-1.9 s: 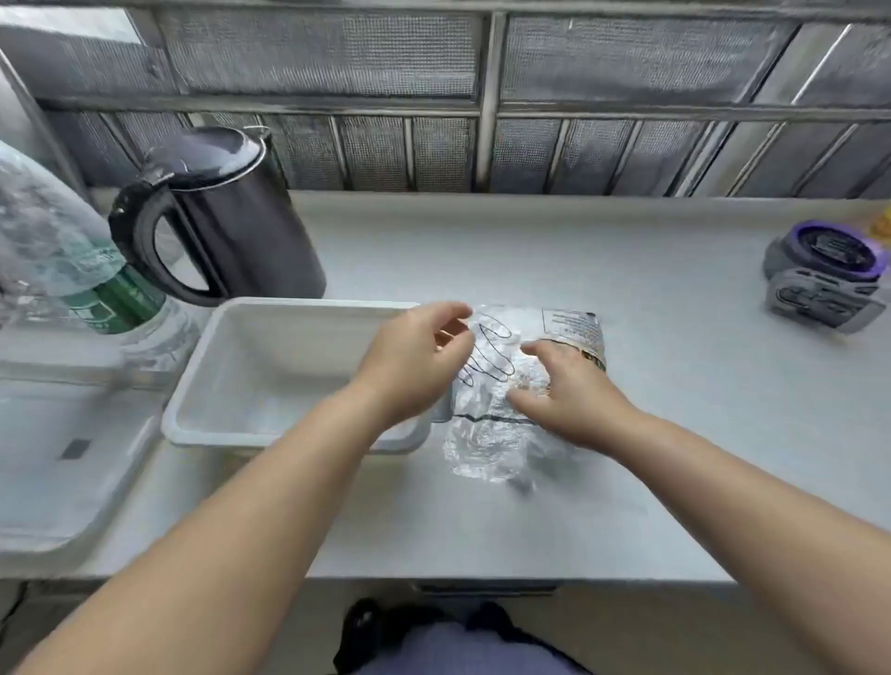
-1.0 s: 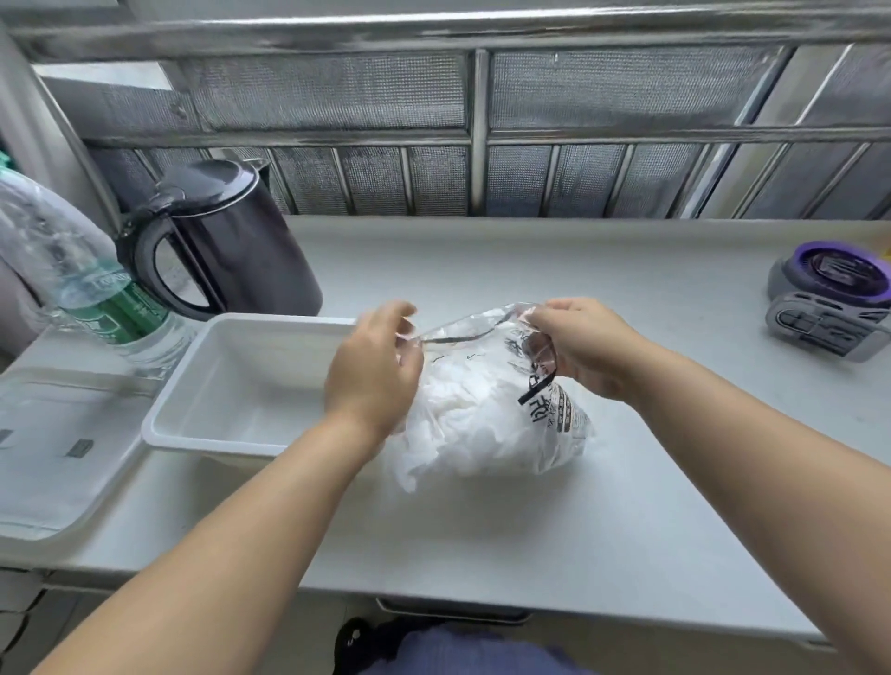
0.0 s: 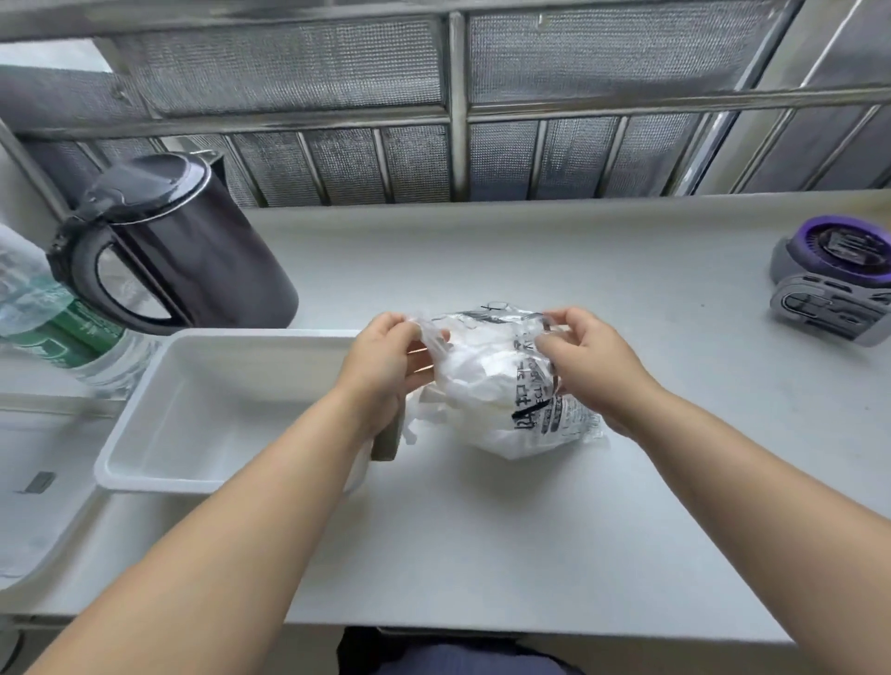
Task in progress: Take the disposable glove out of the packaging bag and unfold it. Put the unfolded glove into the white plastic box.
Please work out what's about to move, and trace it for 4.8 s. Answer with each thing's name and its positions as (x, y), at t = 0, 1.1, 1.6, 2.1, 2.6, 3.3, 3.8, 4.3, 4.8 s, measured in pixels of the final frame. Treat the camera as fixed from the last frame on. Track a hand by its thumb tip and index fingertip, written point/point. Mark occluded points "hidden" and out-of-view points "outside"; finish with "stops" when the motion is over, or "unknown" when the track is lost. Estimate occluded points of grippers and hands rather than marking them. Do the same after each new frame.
clear printed plastic glove bag: (512, 383) (304, 367) stops
white disposable glove: hidden (177, 344) (118, 336) (54, 352) outside (27, 350) (42, 301) (167, 364) (214, 415)
left hand: (423, 337)/(429, 330) (226, 317)/(249, 308) (181, 329)/(212, 294) (73, 352)/(64, 314) (95, 318)/(151, 325) outside (200, 383)/(157, 322) (143, 366)/(155, 356) (197, 399)/(199, 395)
right hand: (538, 332)/(528, 314) (257, 308)/(237, 330) (166, 346)/(221, 299) (209, 343)/(178, 328) (78, 314)/(62, 335) (179, 297)/(168, 307) (112, 240)/(109, 259) (303, 326)/(300, 329) (294, 356)/(293, 361)

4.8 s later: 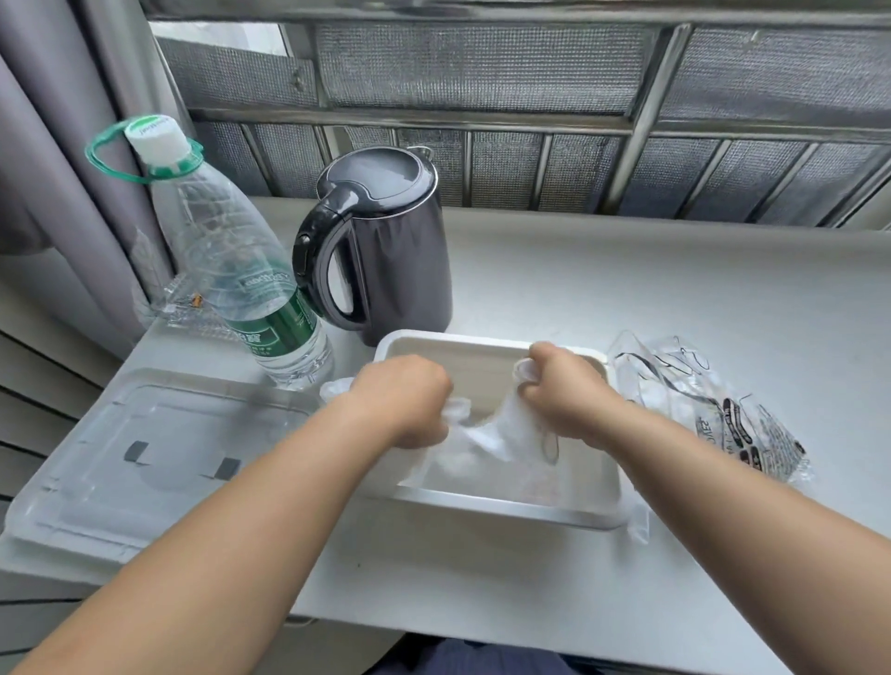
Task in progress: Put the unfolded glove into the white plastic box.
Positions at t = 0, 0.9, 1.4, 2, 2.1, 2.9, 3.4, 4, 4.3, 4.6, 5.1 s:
white disposable glove: (501, 431) (513, 470) (513, 470) (513, 470) (513, 470) hidden hidden hidden hidden hidden hidden
white disposable glove: hidden (403, 441) (434, 401) (467, 380) (476, 367) (489, 460) (522, 503) (522, 503) (522, 503) hidden hidden
white disposable glove: hidden hidden hidden hidden hidden (379, 428) (456, 366) (490, 390) (486, 406) (490, 458) (478, 467)
left hand: (432, 406)/(432, 402) (483, 373)/(466, 404) (447, 388)/(464, 378) (478, 415)/(470, 406) (466, 395)/(459, 405) (425, 347)/(422, 346) (452, 299)/(479, 292) (463, 431)/(478, 416) (434, 402)/(423, 409) (444, 404)/(460, 394) (471, 432)/(450, 414)
right hand: (527, 371)/(521, 375) (474, 407)/(450, 359) (479, 327)/(481, 323) (479, 326)/(466, 299) (491, 322)/(488, 299) (532, 401)/(541, 412) (440, 391)/(438, 336) (517, 350)/(505, 325) (559, 378)/(548, 367) (547, 397)/(517, 374) (516, 427)/(499, 406)

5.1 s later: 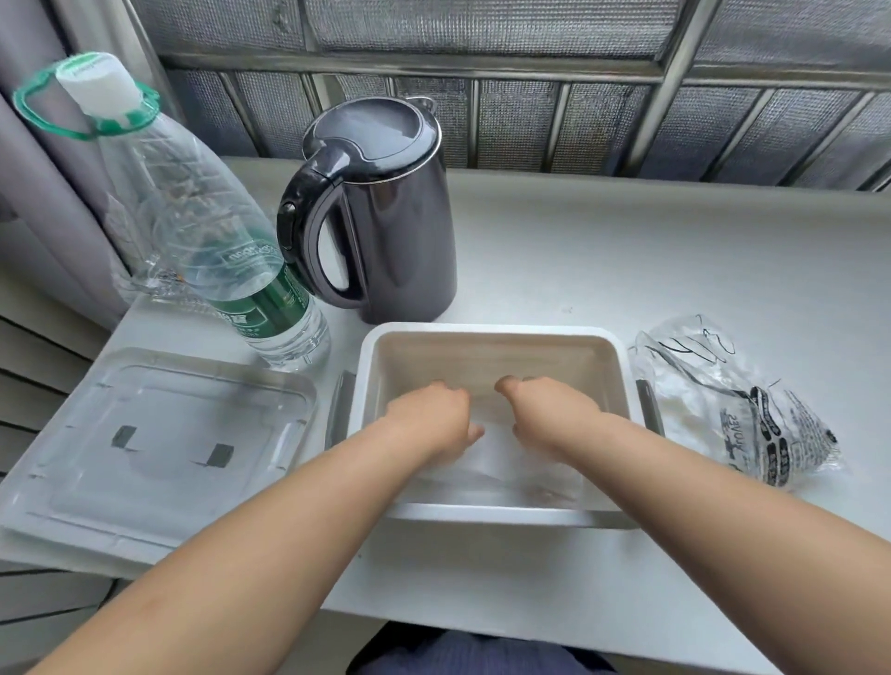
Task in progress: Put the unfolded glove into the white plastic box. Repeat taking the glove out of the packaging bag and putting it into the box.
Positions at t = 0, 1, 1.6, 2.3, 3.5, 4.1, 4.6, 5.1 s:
clear printed plastic glove bag: (731, 408) (731, 408) (731, 408) (727, 422) (702, 413) (682, 390) (736, 376) (766, 374)
white disposable glove: (484, 457) (489, 450) (511, 455) stops
white disposable glove: hidden hidden hidden hidden (756, 399) (742, 373) (710, 361) (590, 368)
left hand: (477, 419)/(454, 399) (453, 391)/(476, 375) (482, 417)/(489, 398) (700, 450)/(721, 392) (729, 392)/(738, 392) (674, 342)/(678, 344) (618, 267)/(632, 271) (485, 311)/(495, 298)
right hand: (525, 414)/(507, 391) (544, 410)/(521, 392) (557, 370)/(530, 350) (839, 386)/(813, 381) (832, 365)/(808, 351) (788, 393)/(803, 381) (779, 376)/(817, 299) (626, 380)/(631, 382)

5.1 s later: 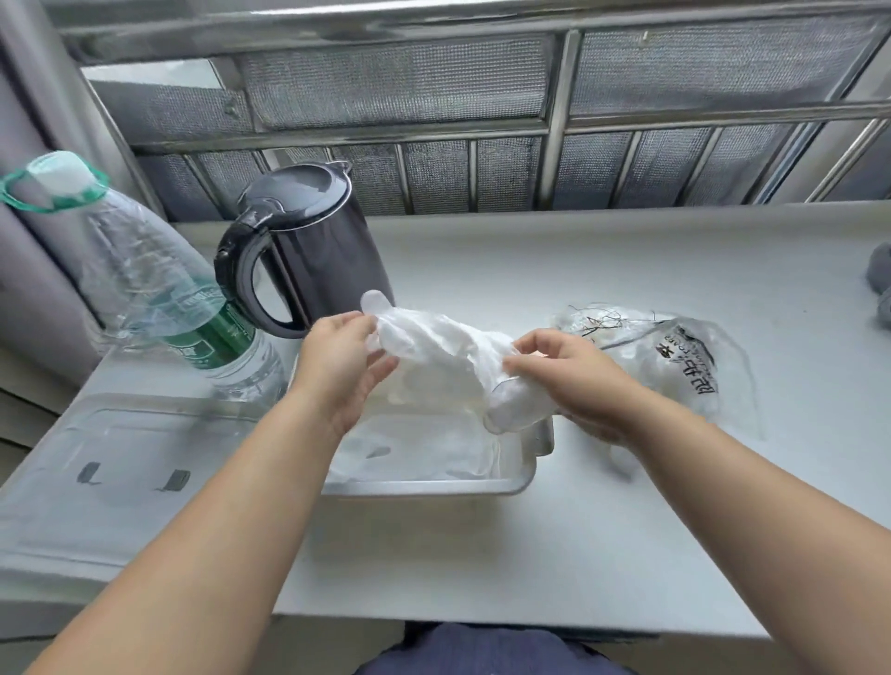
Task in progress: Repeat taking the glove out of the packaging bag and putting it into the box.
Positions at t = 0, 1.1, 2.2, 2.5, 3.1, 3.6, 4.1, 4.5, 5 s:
white disposable glove: (457, 355) (445, 378) (278, 331) (382, 437) (364, 439) (364, 439) (364, 439) hidden hidden
white disposable glove: hidden hidden (204, 381) (271, 387) (346, 382) (375, 363) (371, 387) (420, 432) (408, 452)
left hand: (385, 322)/(393, 312) (440, 347)/(438, 346) (200, 286)/(205, 295) (331, 327)/(314, 328) (383, 347)/(390, 334) (383, 371)/(399, 366) (357, 322)/(341, 315) (402, 424)/(417, 416) (377, 440)/(382, 453)
right hand: (499, 366)/(500, 366) (445, 336)/(445, 369) (359, 308)/(322, 308) (453, 398)/(441, 405) (371, 351)/(378, 347) (407, 316)/(425, 306) (470, 385)/(460, 375) (460, 375)/(459, 376) (451, 459)/(434, 435)

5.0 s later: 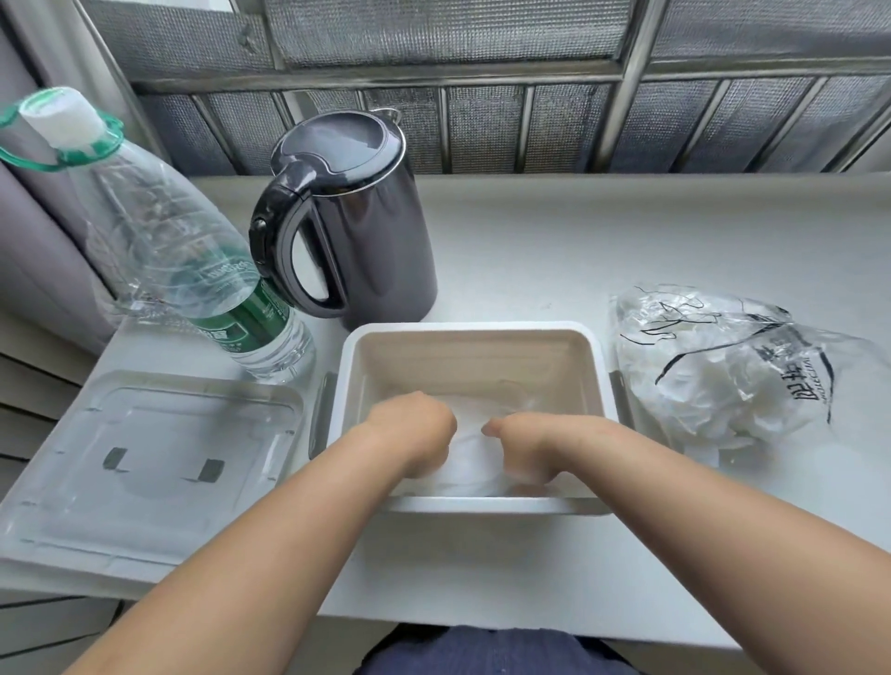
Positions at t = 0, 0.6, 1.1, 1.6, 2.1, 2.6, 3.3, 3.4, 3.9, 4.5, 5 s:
clear printed plastic glove bag: (731, 369) (736, 371) (738, 371) (752, 384) (747, 373) (794, 395) (768, 393) (759, 399) (771, 404) (794, 410) (811, 423)
left hand: (430, 434)/(433, 447) (582, 361)/(583, 368) (647, 405)/(653, 393) (694, 426)/(703, 424) (719, 463)/(737, 420) (719, 401)/(698, 371) (734, 426)/(693, 419) (701, 455)/(660, 447) (714, 417)/(715, 407) (744, 416)/(730, 417) (696, 396)/(716, 409)
right hand: (515, 460)/(489, 429) (712, 427)/(699, 443) (738, 371)/(730, 396) (739, 414)/(757, 428) (802, 439)/(764, 385) (813, 411)/(825, 314) (813, 374)/(799, 344) (841, 380)/(808, 331) (833, 407)/(798, 341) (797, 423)/(778, 368) (720, 426)/(712, 371)

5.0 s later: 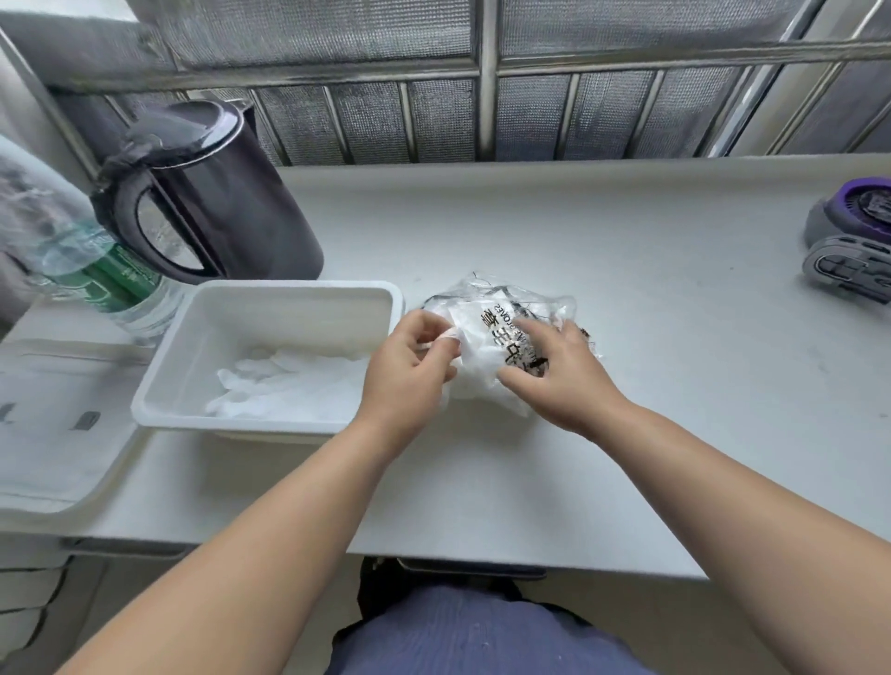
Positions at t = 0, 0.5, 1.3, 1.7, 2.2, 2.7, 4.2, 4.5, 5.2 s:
clear printed plastic glove bag: (501, 338) (535, 325) (540, 347) stops
white disposable glove: hidden hidden (532, 368) (536, 344) (458, 313) (306, 304) (309, 398) (307, 401) (236, 296)
left hand: (454, 331)/(458, 338) (488, 395)/(499, 349) (502, 326)/(520, 335) (510, 396)/(500, 365) (427, 308)/(450, 306) (284, 334)/(278, 328) (277, 389)/(303, 379) (269, 391)/(290, 383) (188, 279)/(206, 284)
right hand: (500, 364)/(508, 321) (545, 326)/(578, 297) (579, 360)/(558, 373) (547, 280)/(546, 294) (478, 255)/(474, 249) (312, 268)/(287, 268) (332, 361)/(322, 340) (338, 426)/(348, 415) (303, 289)/(291, 295)

